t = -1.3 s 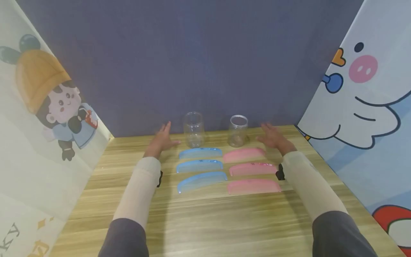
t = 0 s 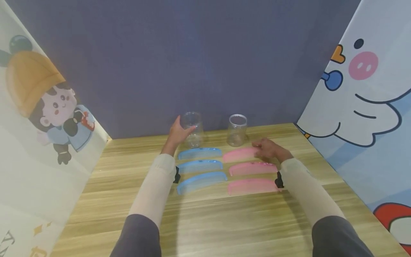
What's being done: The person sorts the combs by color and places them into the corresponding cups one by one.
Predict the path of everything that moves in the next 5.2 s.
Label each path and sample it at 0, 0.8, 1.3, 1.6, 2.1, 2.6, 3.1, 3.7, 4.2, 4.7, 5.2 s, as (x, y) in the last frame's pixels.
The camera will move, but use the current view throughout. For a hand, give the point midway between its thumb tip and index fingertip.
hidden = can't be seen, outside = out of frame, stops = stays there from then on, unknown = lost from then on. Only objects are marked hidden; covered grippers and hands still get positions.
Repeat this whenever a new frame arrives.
pink plastic comb: (244, 153) (243, 152) (244, 152) (244, 153) (245, 153) (245, 152) (245, 148) (243, 142) (236, 131) (231, 120) (226, 118)
right hand: (256, 151) (257, 151) (259, 150) (260, 152) (262, 153) (261, 152) (262, 148) (261, 142) (256, 131) (249, 121) (242, 115)

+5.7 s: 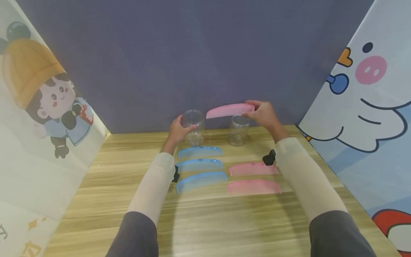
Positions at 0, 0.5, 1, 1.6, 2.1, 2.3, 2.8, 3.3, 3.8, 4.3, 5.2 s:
pink plastic comb: (230, 110) (219, 110) (213, 109) (197, 124) stops
right hand: (246, 108) (234, 105) (227, 99) (231, 102) (245, 112) (249, 117) (252, 133) (259, 148) (262, 159) (266, 166) (268, 170)

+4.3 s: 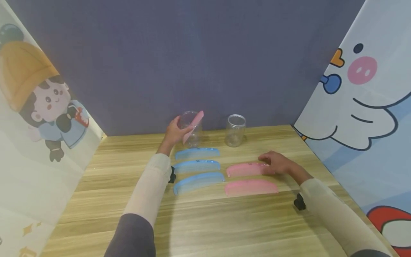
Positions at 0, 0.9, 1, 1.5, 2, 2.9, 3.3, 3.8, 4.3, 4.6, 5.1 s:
pink plastic comb: (250, 168) (250, 168) (250, 168) (250, 167) (250, 167) (250, 159) (249, 153) (246, 142) (239, 129) (236, 121) (227, 112)
right hand: (263, 165) (264, 169) (265, 169) (265, 166) (267, 166) (268, 157) (267, 150) (264, 140) (259, 127) (254, 118) (245, 110)

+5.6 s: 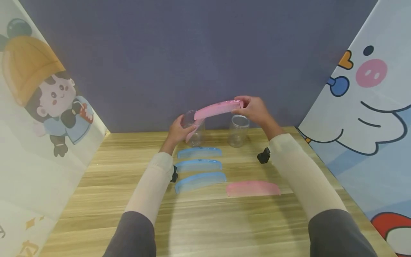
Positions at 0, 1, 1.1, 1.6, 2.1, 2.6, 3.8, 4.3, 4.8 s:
pink plastic comb: (219, 108) (197, 124) stops
right hand: (235, 105) (224, 101) (225, 102) (233, 118) (240, 134) (251, 153) (266, 189) stops

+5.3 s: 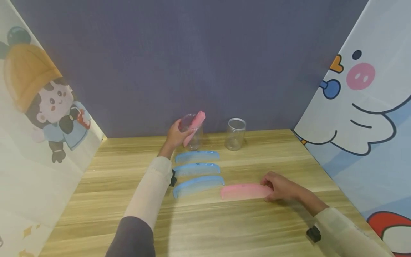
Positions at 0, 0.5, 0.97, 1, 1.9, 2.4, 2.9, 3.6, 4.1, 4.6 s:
pink plastic comb: (247, 191) (249, 189) (252, 184) (252, 184) (255, 162) (247, 151) (241, 138) (227, 116) (213, 114) (204, 113)
right hand: (266, 194) (267, 193) (269, 184) (270, 184) (273, 158) (265, 148) (258, 135) (244, 113) (228, 110) (216, 102)

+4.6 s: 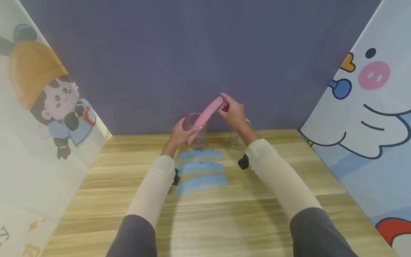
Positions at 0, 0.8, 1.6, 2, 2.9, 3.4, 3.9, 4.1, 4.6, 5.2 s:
pink plastic comb: (208, 112) (196, 125) stops
left hand: (192, 122) (192, 123) (191, 123) (184, 131) (186, 155) (187, 157) (187, 159) (187, 159) (189, 153) (190, 148)
right hand: (221, 101) (236, 111) (246, 121) (247, 125) stops

